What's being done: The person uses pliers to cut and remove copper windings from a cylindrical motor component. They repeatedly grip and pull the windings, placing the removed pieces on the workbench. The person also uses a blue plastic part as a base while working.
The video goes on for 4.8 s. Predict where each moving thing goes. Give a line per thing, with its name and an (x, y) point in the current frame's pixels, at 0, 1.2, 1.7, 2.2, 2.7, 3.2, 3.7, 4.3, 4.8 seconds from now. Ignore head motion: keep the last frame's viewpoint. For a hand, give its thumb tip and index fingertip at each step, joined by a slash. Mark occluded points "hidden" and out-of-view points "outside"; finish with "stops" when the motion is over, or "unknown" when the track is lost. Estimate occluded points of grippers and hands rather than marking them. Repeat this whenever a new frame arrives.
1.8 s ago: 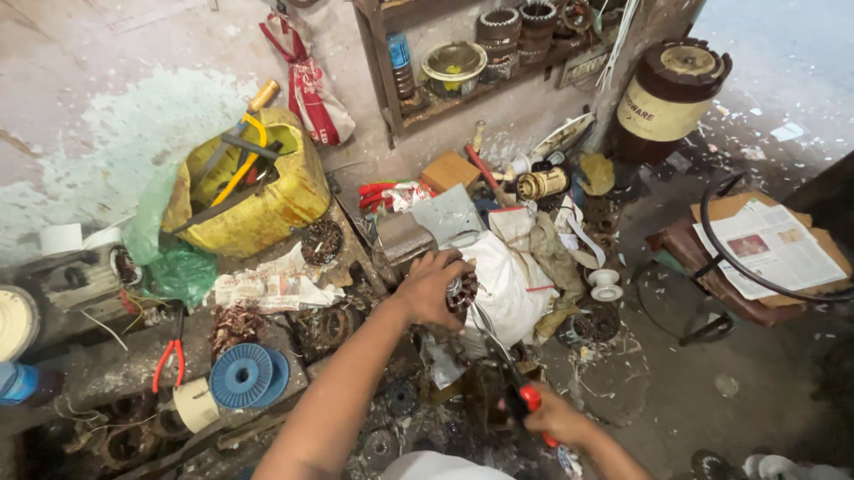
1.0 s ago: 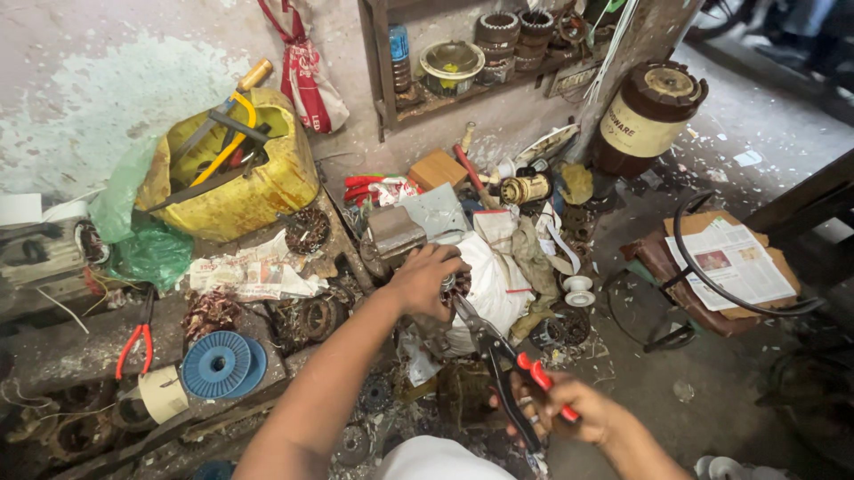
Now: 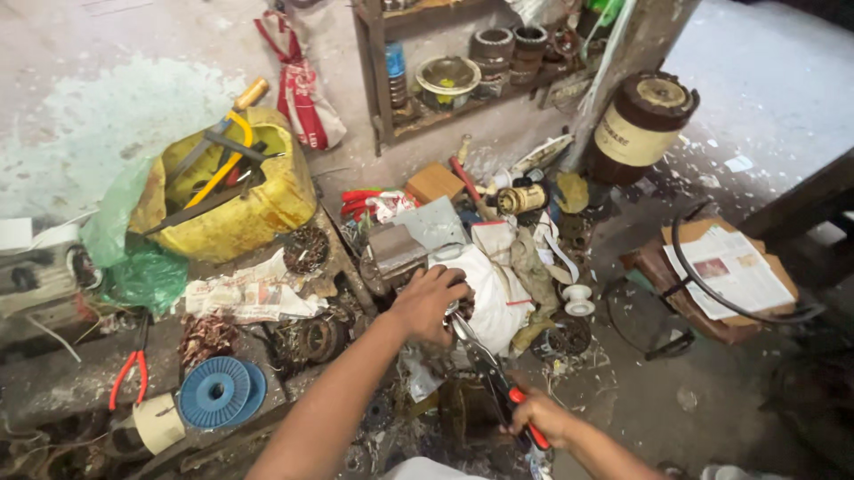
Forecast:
black and red cutting snips: (494, 376) (501, 389) (495, 374) (497, 367) (486, 368) (478, 362) (505, 388) (499, 354) (489, 363)
left hand: (441, 335)/(465, 295) (444, 338)/(474, 294) (444, 330)/(464, 271) (438, 327)/(462, 269) (435, 327)/(461, 271) (435, 329)/(461, 274) (431, 341)/(463, 283) (439, 335)/(469, 283) (440, 332)/(471, 286)
right hand: (519, 415)/(505, 376) (524, 448)/(516, 406) (534, 441)/(509, 410) (547, 425)/(505, 396) (505, 410)/(488, 371) (474, 396)/(477, 387) (530, 451)/(515, 427) (549, 412)/(524, 392) (504, 400)/(496, 398)

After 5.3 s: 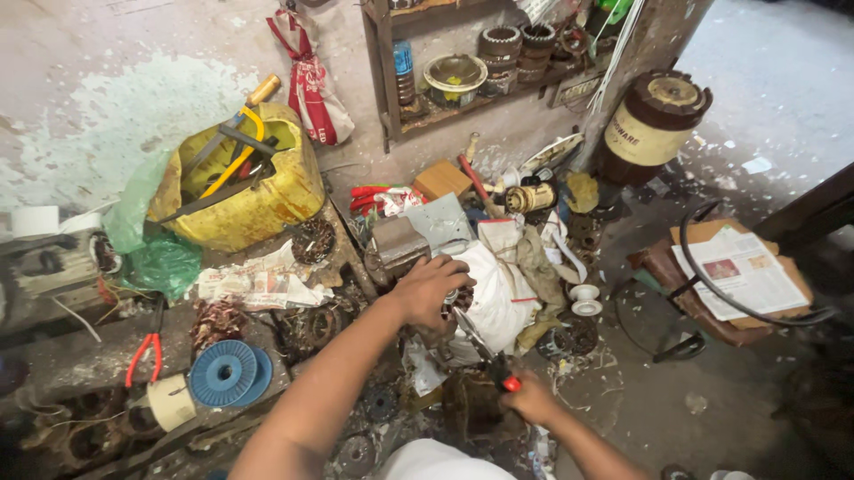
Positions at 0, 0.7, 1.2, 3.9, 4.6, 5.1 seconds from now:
cylindrical motor stator with copper windings: (458, 297) (453, 300) (454, 297) (292, 394) hidden hidden
black and red cutting snips: (490, 356) (502, 385) (492, 358) (428, 397) (309, 337) (226, 295)
left hand: (444, 326)/(471, 284) (446, 327)/(469, 284) (448, 325)/(469, 282) (283, 382)/(268, 392) outside unknown
right hand: (501, 398)/(505, 371) (527, 439)/(501, 414) (519, 414)/(513, 398) (433, 412)/(422, 386) (200, 325)/(200, 303) (177, 360)/(185, 355)

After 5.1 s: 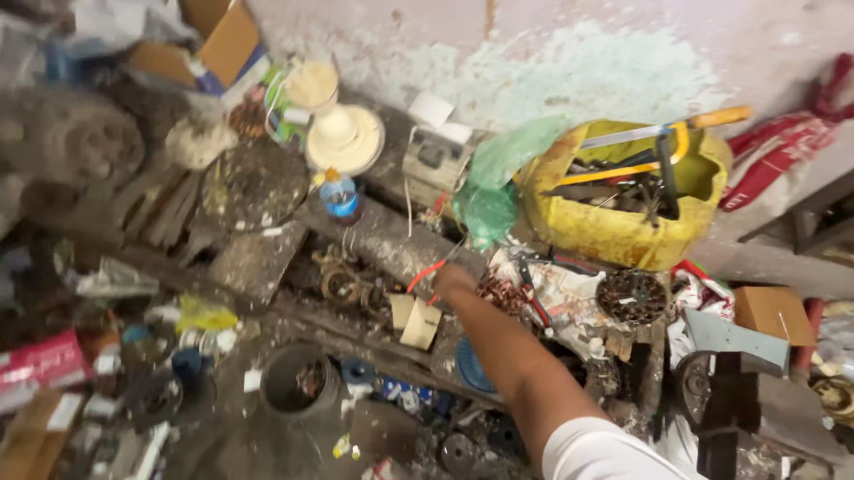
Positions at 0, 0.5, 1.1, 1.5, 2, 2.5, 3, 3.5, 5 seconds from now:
cylindrical motor stator with copper windings: hidden hidden (458, 379) (471, 350) (498, 342) (514, 338) (503, 350) (489, 355) (499, 338)
red-handled long-nose pliers: (438, 267) (459, 251) outside outside outside (591, 414) (533, 242) (510, 234) (553, 272)
right hand: (437, 283)/(442, 281) (462, 258)/(470, 240) outside outside outside (616, 455)/(616, 435) (533, 268)/(535, 254) (635, 170)/(633, 157) (567, 308)/(548, 291)

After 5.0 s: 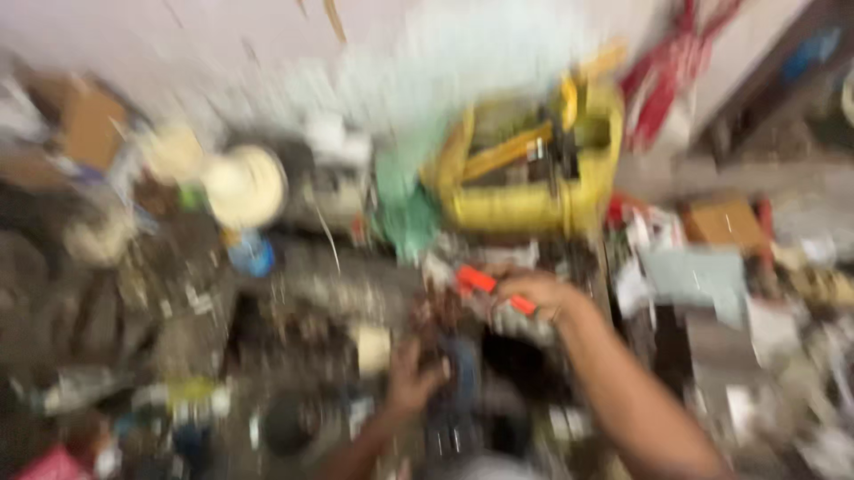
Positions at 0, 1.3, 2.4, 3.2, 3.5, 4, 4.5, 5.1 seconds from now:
cylindrical motor stator with copper windings: (435, 367) (465, 372) (464, 380) (455, 366) (458, 371) (455, 375) (451, 380) (449, 394)
red-handled long-nose pliers: (474, 280) (495, 449) (501, 439) (475, 428) (476, 431) (474, 437) (492, 470) outside
left hand: (444, 373)/(435, 344) (467, 352)/(474, 344) (451, 371)/(467, 350) (443, 356)/(460, 340) (443, 363)/(461, 345) (439, 367)/(460, 350) (433, 368)/(455, 349) (429, 377)/(453, 360)
right hand: (499, 310)/(480, 295) outside/(494, 456) outside/(501, 458) (494, 479)/(489, 450) (490, 467)/(474, 444) (488, 460)/(476, 449) outside/(494, 464) outside

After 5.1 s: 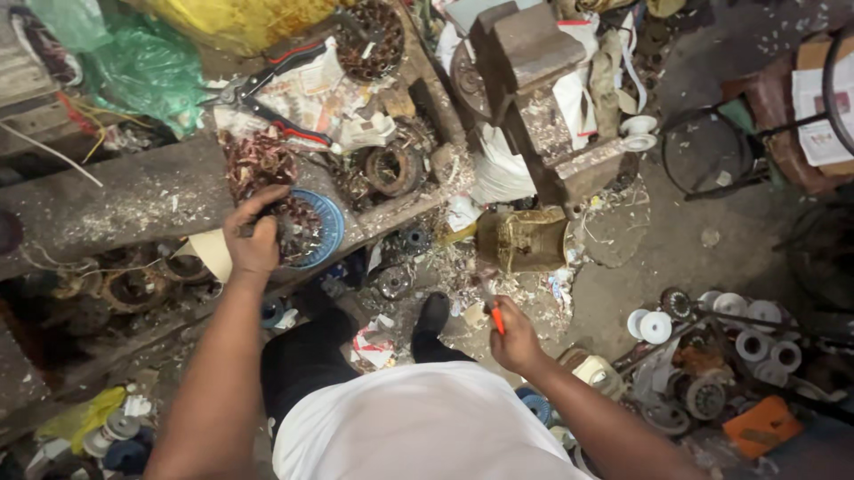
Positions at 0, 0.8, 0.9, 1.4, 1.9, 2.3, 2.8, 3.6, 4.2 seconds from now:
cylindrical motor stator with copper windings: (296, 228) (294, 223) (303, 213) (296, 206) (302, 204) (298, 206) (298, 206) (294, 205) (295, 237)
red-handled long-nose pliers: (495, 312) (559, 287) (521, 286) (367, 240) (359, 225) (362, 247) (346, 244) (357, 256) (551, 304)
left hand: (265, 222)/(282, 192) (265, 208)/(264, 193) (270, 200)/(259, 193) (276, 189)/(279, 168) (286, 191)/(288, 170) (280, 191)/(280, 169) (281, 191)/(284, 173) (279, 198)/(282, 178) (275, 222)/(282, 199)
right hand: (499, 326)/(487, 311) (561, 308)/(553, 297) (527, 311)/(507, 295) (396, 279)/(365, 259) (393, 268)/(371, 252) (401, 285)/(358, 262) (385, 277)/(350, 259) (395, 280)/(368, 259) (537, 305)/(533, 314)

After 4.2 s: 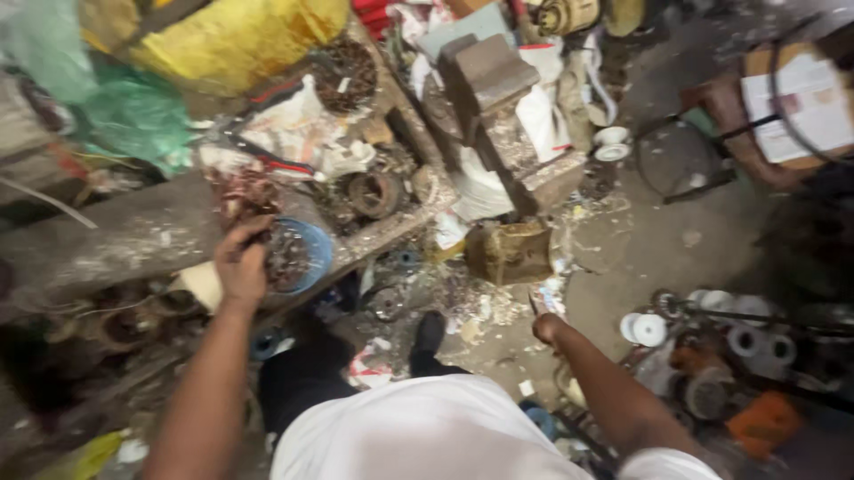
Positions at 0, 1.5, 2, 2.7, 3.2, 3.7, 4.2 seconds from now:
cylindrical motor stator with copper windings: (284, 255) (276, 222) (286, 227) (283, 222) (286, 227) (292, 238) (299, 230)
red-handled long-nose pliers: (539, 312) (346, 204) (470, 274) (396, 232) (343, 210) (356, 222) (384, 224)
left hand: (264, 241)/(271, 218) (272, 196)/(270, 183) (271, 203)/(270, 190) (269, 201)/(270, 188) (278, 202)/(278, 190) (281, 211)/(282, 191) (291, 212)/(293, 197)
right hand: (525, 313)/(523, 322) (370, 219)/(363, 214) (473, 288)/(464, 272) (438, 263)/(408, 234) (361, 235)/(364, 217) (378, 237)/(370, 225) (404, 257)/(387, 238)

